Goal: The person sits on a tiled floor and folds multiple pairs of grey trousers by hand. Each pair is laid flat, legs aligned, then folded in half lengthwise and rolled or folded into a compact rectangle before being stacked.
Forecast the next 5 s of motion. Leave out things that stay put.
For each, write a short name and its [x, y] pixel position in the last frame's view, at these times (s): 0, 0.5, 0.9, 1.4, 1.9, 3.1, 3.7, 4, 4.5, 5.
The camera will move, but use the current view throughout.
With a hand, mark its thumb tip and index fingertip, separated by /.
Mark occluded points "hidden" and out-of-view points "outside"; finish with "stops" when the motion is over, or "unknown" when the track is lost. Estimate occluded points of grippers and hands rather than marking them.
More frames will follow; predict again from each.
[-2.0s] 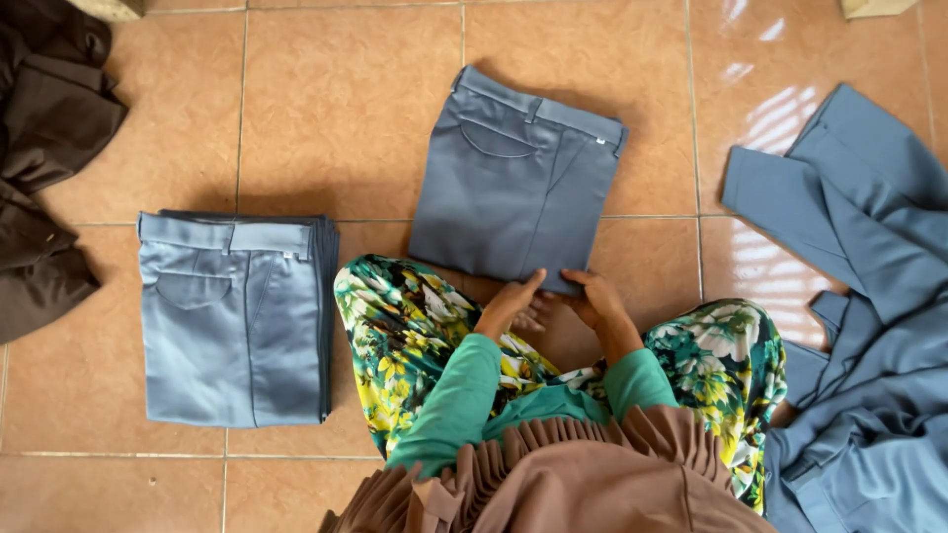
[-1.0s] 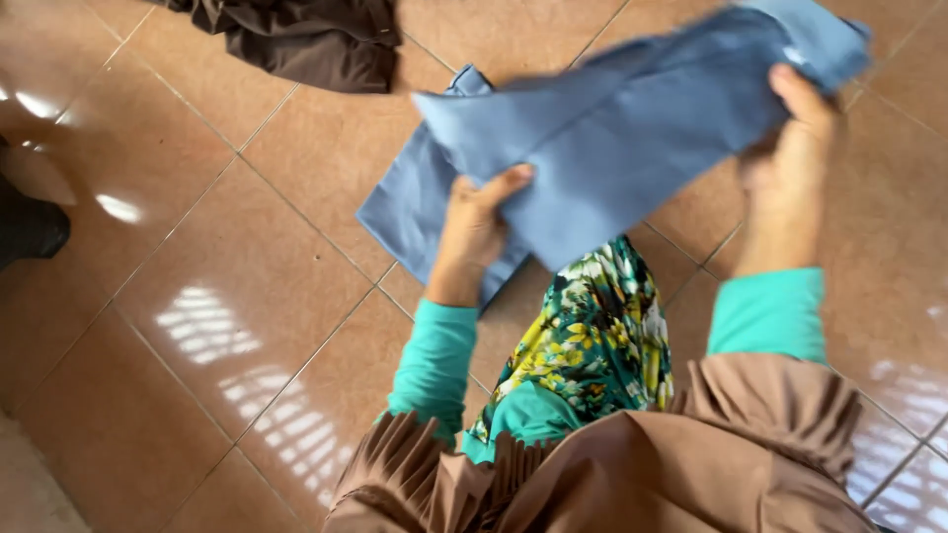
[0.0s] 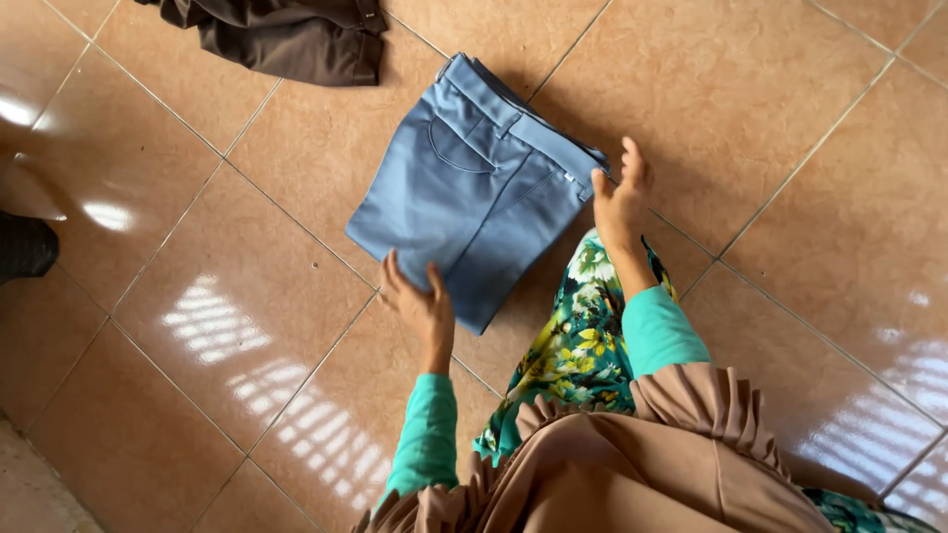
left hand: [436, 270]/[393, 253] [509, 219]/[473, 194] [599, 203]/[572, 167] [708, 223]/[698, 182] [847, 344]/[871, 304] outside [918, 495]/[917, 473] [899, 483]/[937, 482] outside outside/[899, 408]
right hand: [594, 173]/[626, 141] [524, 209]/[540, 169] [620, 196]/[652, 160] [733, 235]/[786, 211] [878, 368]/[943, 374] outside outside outside outside outside

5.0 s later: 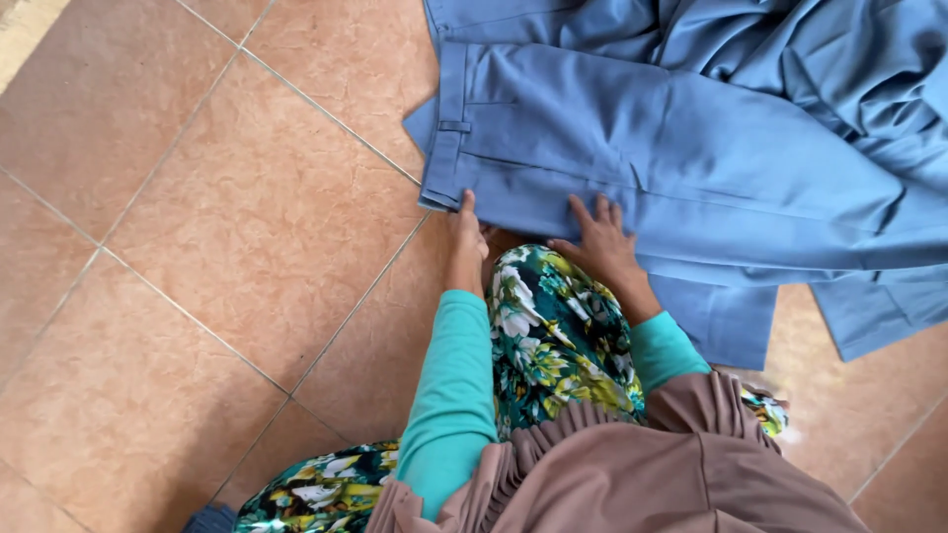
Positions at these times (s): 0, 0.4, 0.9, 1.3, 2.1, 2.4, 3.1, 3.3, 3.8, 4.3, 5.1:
grey-blue trousers: [696, 170] [612, 181] [381, 222] [333, 270] [307, 316] [308, 313] [300, 328] [304, 334] [312, 326] [336, 312] [308, 315]
left hand: [470, 178]/[458, 198] [356, 186]/[360, 205] [190, 414]/[211, 419] [247, 386]/[300, 370] [238, 420]/[235, 445] [269, 387]/[229, 395] [331, 358]/[330, 354] [333, 373]/[334, 372] [358, 350]/[344, 336] [465, 262]/[452, 237] [359, 312]/[318, 303]
right hand: [548, 243]/[566, 198] [470, 248]/[481, 182] [352, 331]/[308, 321] [323, 355]/[303, 355] [415, 310]/[382, 299] [473, 208]/[470, 185] [491, 206]/[489, 174] [509, 223]/[505, 187] [490, 233]/[505, 211] [467, 183]/[457, 136] [383, 260]/[376, 237]

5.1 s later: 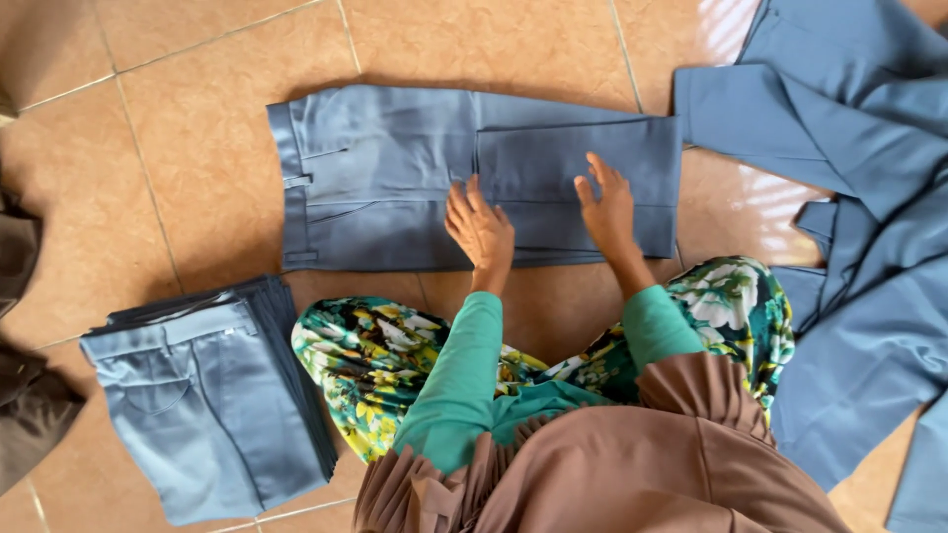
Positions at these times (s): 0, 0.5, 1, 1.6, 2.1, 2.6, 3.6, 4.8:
grey-blue trousers: [474, 181] [474, 181] [483, 177] [490, 201] [498, 192] [511, 190] [461, 199] [183, 349]
left hand: [500, 211]/[477, 179] [546, 204]/[535, 171] [556, 263]/[508, 213] [599, 261]/[603, 271] [542, 281]/[536, 283] [456, 239]/[433, 233] [505, 209]/[508, 237] [192, 461]/[185, 450]
right hand: [573, 179]/[583, 156] [672, 169]/[687, 143] [703, 176]/[717, 178] [487, 177]/[488, 151] [523, 236]/[541, 193] [527, 299]/[545, 234] [515, 265]/[540, 246] [209, 242]/[198, 203]

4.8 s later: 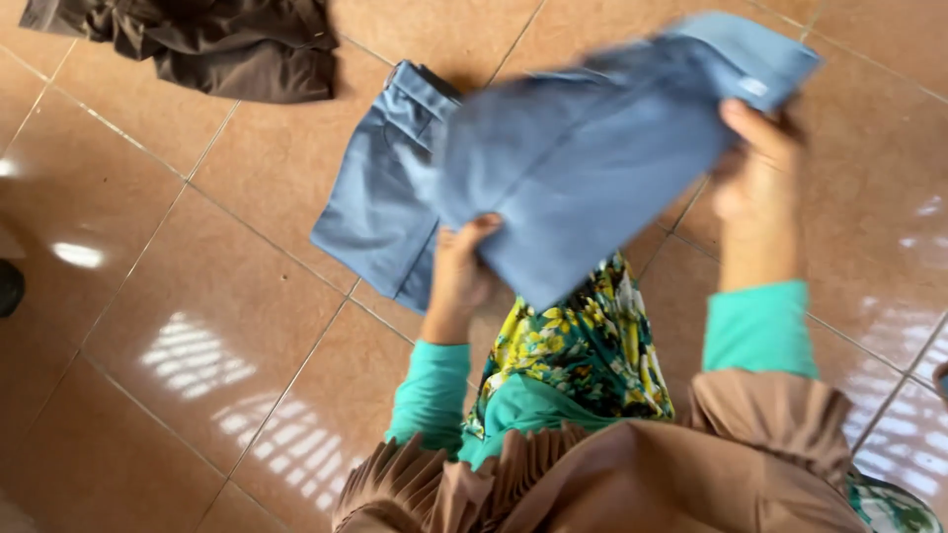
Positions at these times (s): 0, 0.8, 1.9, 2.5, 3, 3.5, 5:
grey-blue trousers: [607, 155] [430, 197] [444, 199] stops
left hand: [499, 226]/[491, 214] [403, 280]/[355, 277] [482, 216]/[453, 190] [625, 202]/[616, 164] [771, 285]/[781, 256] [901, 400]/[921, 378] outside
right hand: [720, 111]/[750, 81] [509, 181]/[541, 156] [490, 205]/[501, 165] [647, 197]/[686, 165] [791, 296]/[845, 287] [920, 430]/outside outside

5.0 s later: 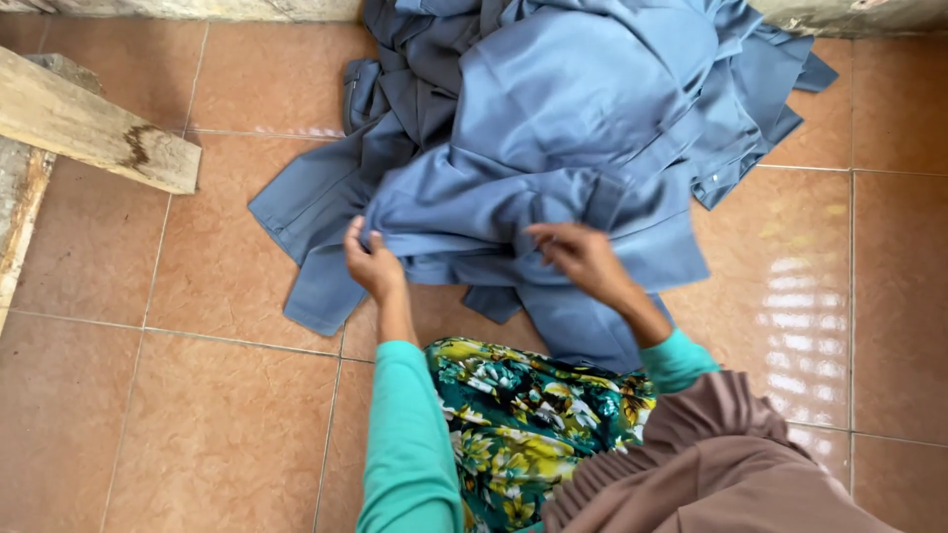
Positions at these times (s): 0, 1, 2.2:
grey-blue trousers: [533, 200] [444, 216] [419, 264]
left hand: [380, 232]/[363, 219] [350, 278]/[357, 260] [260, 380]/[264, 385]
right hand: [543, 246]/[527, 228] [331, 153]/[306, 148] [278, 306]/[266, 283]

